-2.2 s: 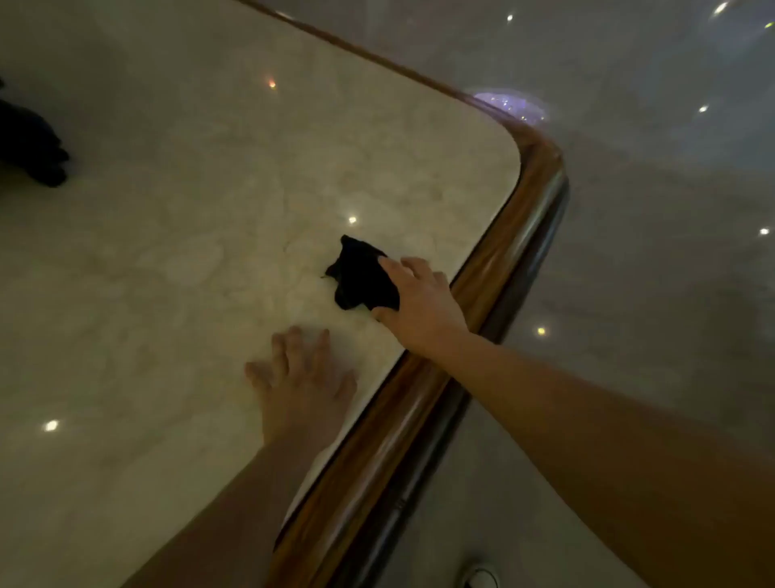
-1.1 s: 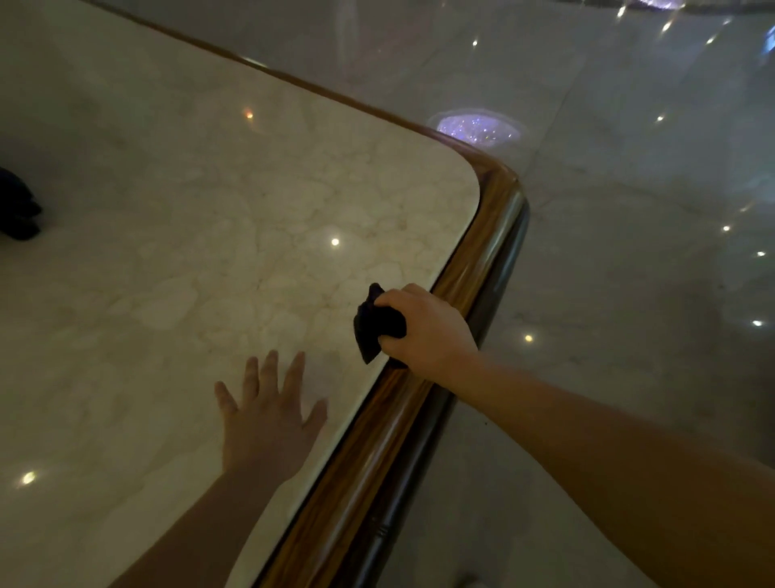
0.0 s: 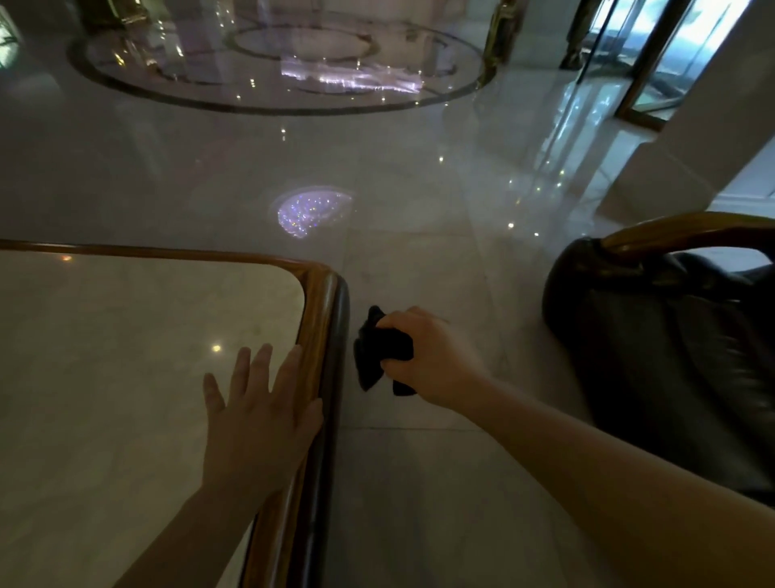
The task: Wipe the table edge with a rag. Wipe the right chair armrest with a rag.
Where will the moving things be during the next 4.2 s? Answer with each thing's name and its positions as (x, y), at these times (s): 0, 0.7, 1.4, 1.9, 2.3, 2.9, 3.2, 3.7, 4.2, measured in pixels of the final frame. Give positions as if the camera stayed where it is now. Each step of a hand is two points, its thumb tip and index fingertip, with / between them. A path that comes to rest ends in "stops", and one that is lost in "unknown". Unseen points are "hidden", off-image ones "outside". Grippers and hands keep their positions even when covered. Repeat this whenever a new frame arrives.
small black rag: (381, 349) (677, 360) outside outside outside outside outside outside outside
left hand: (317, 398)/(294, 350) (580, 383)/(531, 327) outside outside outside outside outside outside outside
right hand: (384, 362)/(376, 329) (681, 372)/(669, 334) outside outside outside outside outside outside outside

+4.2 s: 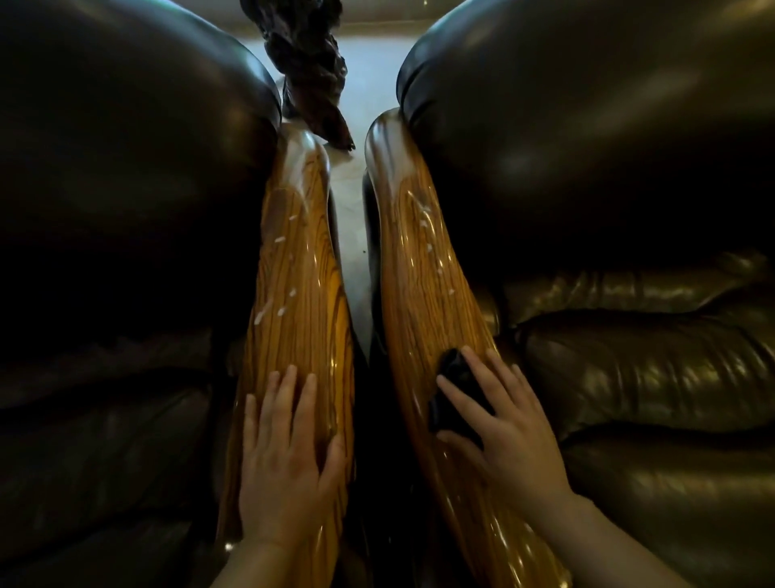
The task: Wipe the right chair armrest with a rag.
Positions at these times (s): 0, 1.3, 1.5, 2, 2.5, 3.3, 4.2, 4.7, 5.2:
small black rag: (459, 393) (418, 308) (446, 300) (442, 255) (421, 227) (416, 233) (386, 254) (447, 253) (433, 369)
left hand: (335, 437)/(309, 378) (312, 395)/(306, 358) (312, 394)/(306, 355) (313, 397)/(306, 356) (315, 398)/(305, 355) (314, 396)/(306, 349) (313, 397)/(305, 353) (310, 395)/(300, 353) (310, 396)/(298, 353)
right hand: (443, 430)/(443, 375) (414, 335)/(424, 295) (440, 325)/(452, 291) (433, 271)/(446, 246) (412, 238)/(425, 216) (411, 250)/(415, 221) (373, 280)/(370, 263) (437, 262)/(448, 236) (422, 403)/(422, 348)

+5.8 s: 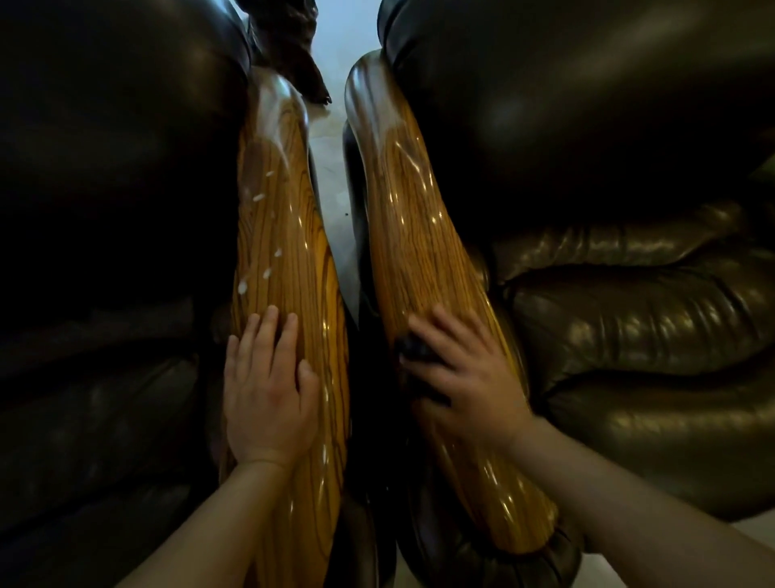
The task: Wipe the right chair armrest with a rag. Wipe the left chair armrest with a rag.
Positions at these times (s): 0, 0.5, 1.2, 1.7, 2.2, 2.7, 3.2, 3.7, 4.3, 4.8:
small black rag: (421, 361) (457, 497) (298, 219) (287, 273) (278, 279) (314, 199) (280, 151) (292, 190) (268, 197) (257, 211)
left hand: (300, 360)/(287, 317) (299, 361)/(286, 317) (291, 390)/(280, 345) (289, 393)/(282, 348) (283, 390)/(266, 346) (293, 386)/(274, 346) (302, 359)/(291, 317) stops
right hand: (418, 393)/(403, 357) (473, 526)/(450, 502) (284, 233)/(287, 222) (283, 299)/(280, 262) (267, 305)/(267, 267) (295, 205)/(305, 195) (276, 164)/(268, 140) (283, 208)/(281, 173) (260, 215)/(264, 187) (255, 233)/(250, 210)

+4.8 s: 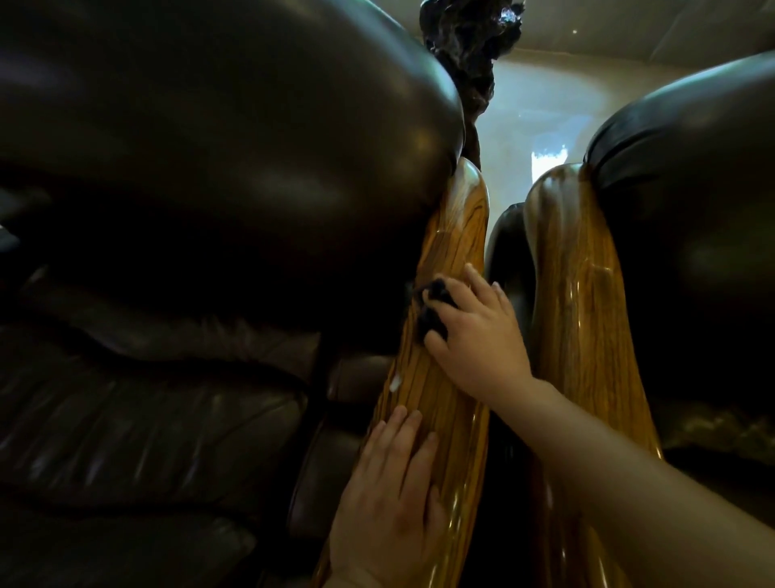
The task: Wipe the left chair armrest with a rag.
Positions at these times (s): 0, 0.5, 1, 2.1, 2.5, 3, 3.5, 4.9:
small black rag: (434, 306) (421, 320) (437, 309) (439, 370) (408, 377) (415, 325) (408, 313) outside
left hand: (432, 484)/(432, 434) (432, 485)/(432, 434) (433, 486)/(431, 435) (392, 582)/(391, 526) (392, 579)/(391, 525) (391, 582)/(390, 524) (392, 585)/(390, 526) outside
right hand: (428, 329)/(424, 299) (414, 341)/(411, 309) (435, 326)/(433, 298) (445, 361)/(436, 318) (401, 416)/(392, 381) (412, 342)/(405, 324) (398, 331)/(393, 306) outside

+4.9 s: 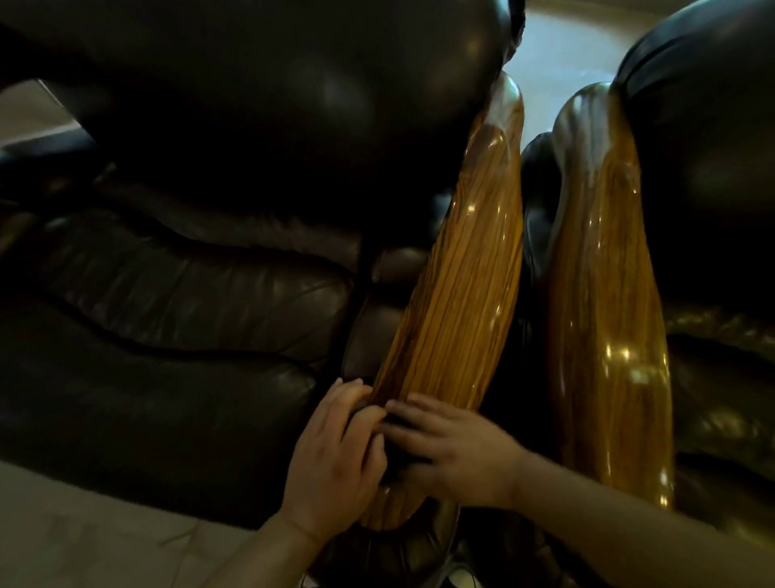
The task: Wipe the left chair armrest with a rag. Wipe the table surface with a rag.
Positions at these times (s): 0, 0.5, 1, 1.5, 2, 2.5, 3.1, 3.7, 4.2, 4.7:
small black rag: (397, 444) (491, 296) (507, 167) (483, 116) (477, 190) (446, 283) (501, 404) hidden hidden hidden
left hand: (377, 434)/(380, 410) (449, 297)/(451, 261) (484, 255)/(481, 211) (478, 262)/(481, 226) (476, 252)/(470, 227) (394, 339)/(377, 282) outside/(242, 450) unknown
right hand: (417, 477)/(400, 470) (481, 304)/(489, 277) (506, 156)/(512, 145) (473, 134)/(468, 127) (481, 201)/(471, 195) (455, 317)/(439, 288) (500, 436)/(479, 295) unknown

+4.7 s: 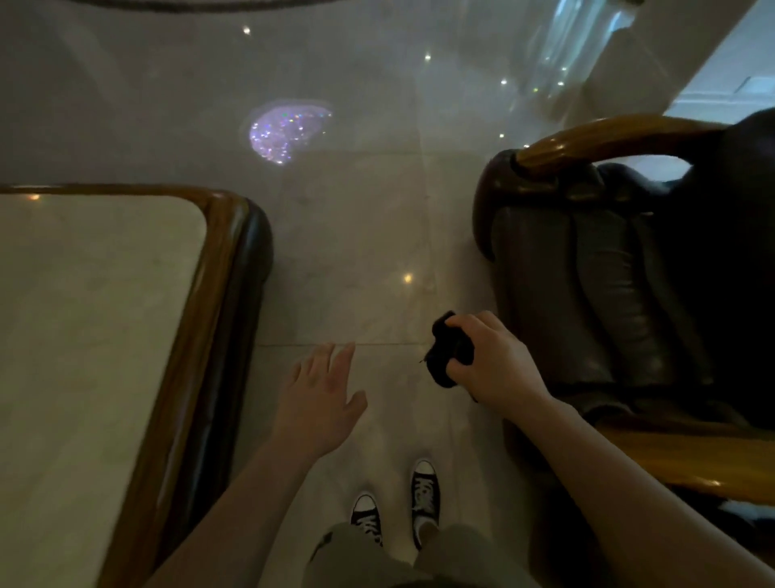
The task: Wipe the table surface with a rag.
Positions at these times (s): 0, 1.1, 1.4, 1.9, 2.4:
small black rag: (448, 349) (145, 344) (103, 348) (117, 335) (124, 324)
left hand: (362, 391)/(349, 345) (93, 408)/(65, 387) (65, 406)/(41, 391) (103, 370)/(79, 363) (124, 359)/(95, 360)
right hand: (446, 358)/(446, 317) (144, 348)/(127, 326) (97, 351)/(83, 331) (118, 336)/(106, 326) (132, 334)/(117, 318)

